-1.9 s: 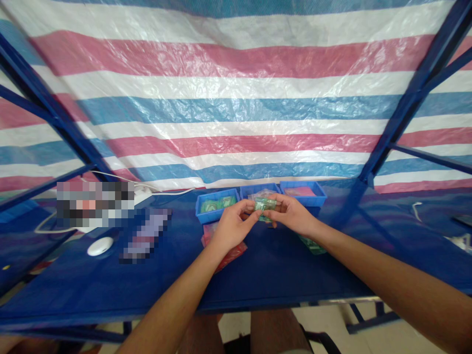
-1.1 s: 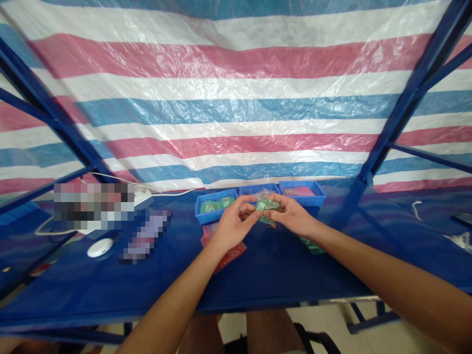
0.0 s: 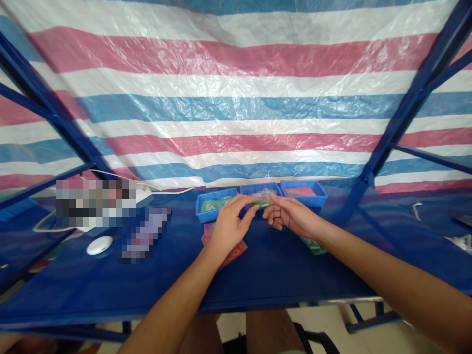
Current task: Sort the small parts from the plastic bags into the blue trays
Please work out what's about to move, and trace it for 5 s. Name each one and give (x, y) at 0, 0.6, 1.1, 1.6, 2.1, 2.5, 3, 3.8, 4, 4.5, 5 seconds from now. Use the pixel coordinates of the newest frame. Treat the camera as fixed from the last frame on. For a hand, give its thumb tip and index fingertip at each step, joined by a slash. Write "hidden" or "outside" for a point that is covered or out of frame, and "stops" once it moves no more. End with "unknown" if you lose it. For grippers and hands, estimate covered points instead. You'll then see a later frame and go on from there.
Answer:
small green plastic bag: (261, 203) (221, 201) hidden hidden hidden hidden hidden hidden hidden hidden hidden
small green plastic bag: hidden hidden (296, 225) (291, 214) (258, 205) (259, 205) (262, 208) (265, 214) (264, 208) (263, 205) (267, 210)
left hand: (258, 208)/(261, 204) (220, 199)/(224, 198) (232, 201)/(234, 198) (245, 205)/(250, 203) (263, 213)/(263, 213) (264, 214)/(262, 213) (263, 211)/(256, 196) (264, 212)/(262, 201) (265, 214)/(261, 197) (259, 209)/(261, 205) (262, 216)/(269, 205)
right hand: (271, 195)/(265, 209) (268, 201)/(263, 206) (286, 215)/(284, 210) (301, 221)/(296, 221) (264, 207)/(262, 199) (266, 216)/(267, 205) (267, 206)/(266, 203) (266, 208)/(272, 212) (267, 206)/(265, 203) (270, 199)/(272, 216) (269, 203)/(284, 217)

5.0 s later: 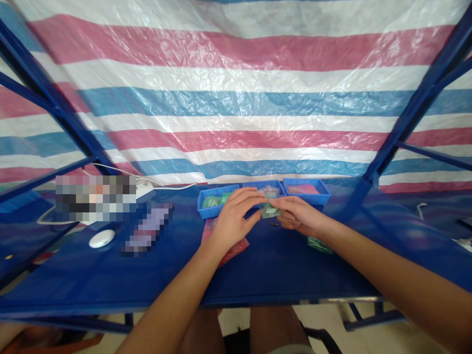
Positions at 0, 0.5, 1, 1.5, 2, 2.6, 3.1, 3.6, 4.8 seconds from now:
small green plastic bag: (269, 206) (262, 196) (269, 202) (234, 192) hidden hidden hidden hidden hidden
small green plastic bag: (318, 243) (318, 243) (318, 243) (318, 243) (318, 243) (319, 238) (276, 195) (262, 203) (261, 205)
left hand: (264, 213)/(272, 202) (261, 204)/(259, 205) (267, 215)/(273, 200) (229, 191)/(231, 186) (212, 194)/(215, 185) (219, 194)/(221, 193) (254, 210)/(253, 190) (258, 211)/(259, 195) (256, 207)/(257, 200)
right hand: (272, 200)/(286, 215) (280, 190)/(272, 198) (273, 198)/(272, 191) (274, 193)/(269, 201) (265, 219)/(264, 215) (324, 243)/(305, 230) (277, 195)/(277, 189) (264, 208)/(264, 199) (265, 207)/(265, 208)

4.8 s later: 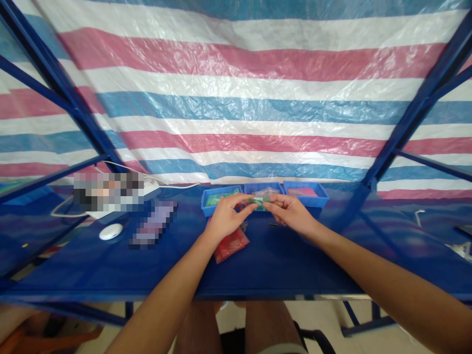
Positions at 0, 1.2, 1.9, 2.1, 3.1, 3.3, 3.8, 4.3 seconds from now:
left hand: (257, 206)/(258, 199) (259, 204)/(259, 193) (260, 208)/(267, 202) (258, 206)/(263, 200) (260, 205)/(261, 193) (262, 208)/(261, 189) (261, 205)/(263, 200) (269, 218)/(269, 192)
right hand: (265, 206)/(265, 207) (264, 208)/(263, 203) (271, 197)/(269, 199) (270, 199)/(266, 203) (266, 205)/(267, 200) (267, 204)/(266, 199) (276, 190)/(273, 209) (270, 198)/(281, 211)

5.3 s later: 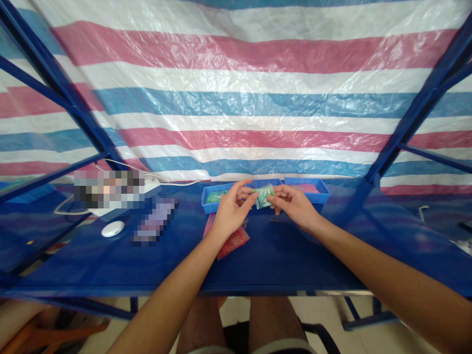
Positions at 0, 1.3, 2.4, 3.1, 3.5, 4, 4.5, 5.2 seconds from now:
small green plastic bag: (264, 197) (218, 189) hidden hidden hidden hidden hidden hidden
small clear plastic bag: hidden hidden hidden (257, 183) (258, 192) (250, 192) (252, 192) (263, 191)
small dark screw: (274, 221) (274, 221) (274, 221) (274, 221) (274, 221) (272, 220) (272, 219) (270, 195)
left hand: (258, 196)/(254, 182) (223, 189)/(221, 183) (247, 198)/(243, 194) (241, 192)/(241, 188) (255, 196)/(254, 186) (247, 188)/(246, 186) (252, 192)/(247, 184) (260, 197)/(255, 186)
right hand: (269, 199)/(270, 194) (268, 217)/(268, 217) (274, 196)/(271, 193) (256, 182)/(254, 187) (267, 194)/(259, 196) (272, 220)/(268, 224) (276, 218)/(268, 219) (274, 198)/(273, 194)

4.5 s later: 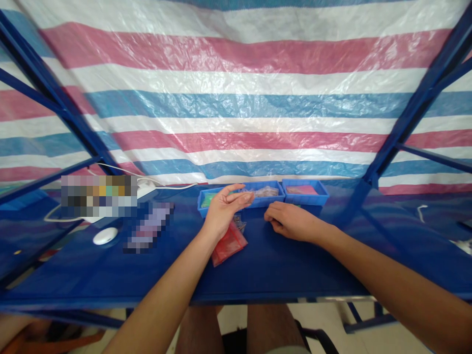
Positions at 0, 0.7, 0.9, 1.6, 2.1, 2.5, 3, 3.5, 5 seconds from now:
small clear plastic bag: (249, 196) (261, 195) (263, 194) (265, 202) (264, 201) (263, 204) (260, 206) (265, 200) (260, 198)
small dark screw: (271, 223) (267, 199) (269, 196) hidden hidden hidden hidden hidden hidden
left hand: (249, 196)/(245, 187) (257, 201)/(253, 189) (260, 205)/(255, 194) (264, 209)/(259, 199) (264, 211)/(262, 200) (266, 214)/(264, 199) (263, 211)/(262, 197) (262, 207)/(260, 200) (256, 201)/(252, 191)
right hand: (274, 221)/(266, 223) (271, 202)/(271, 197) (274, 199)/(274, 195) (274, 206)/(268, 208) (274, 208)/(264, 209) (270, 210)/(263, 211) (270, 213)/(256, 206) (269, 202)/(270, 195) (269, 205)/(263, 201)

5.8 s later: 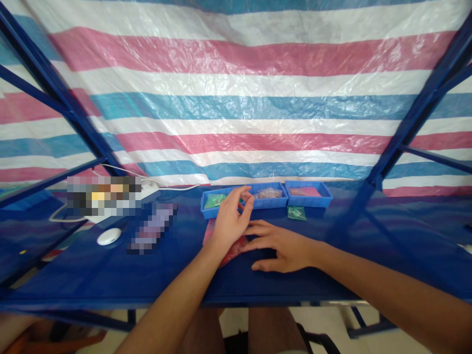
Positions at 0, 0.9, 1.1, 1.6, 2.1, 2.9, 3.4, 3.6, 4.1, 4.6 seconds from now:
stack of red plastic bags: (229, 247) (229, 241) (237, 241) (262, 243) stops
single red plastic bag: hidden hidden hidden (262, 235) (262, 204) (262, 207) (266, 201) (260, 203) (262, 204) (263, 206)
left hand: (253, 199)/(253, 188) (227, 249)/(224, 222) (237, 257)/(234, 226) (260, 247)/(271, 228) (261, 199)/(261, 192) (259, 207)/(258, 205) (267, 217)/(267, 206) (261, 208)/(261, 208) (259, 205)/(258, 204) (267, 214)/(264, 204)
right hand: (257, 273)/(239, 255) (260, 230)/(256, 233) (261, 229)/(256, 229) (263, 232)/(258, 222) (270, 204)/(271, 208) (268, 207)/(266, 203) (266, 211)/(270, 210) (272, 204)/(265, 207) (270, 206)/(273, 205) (268, 209)/(267, 208)

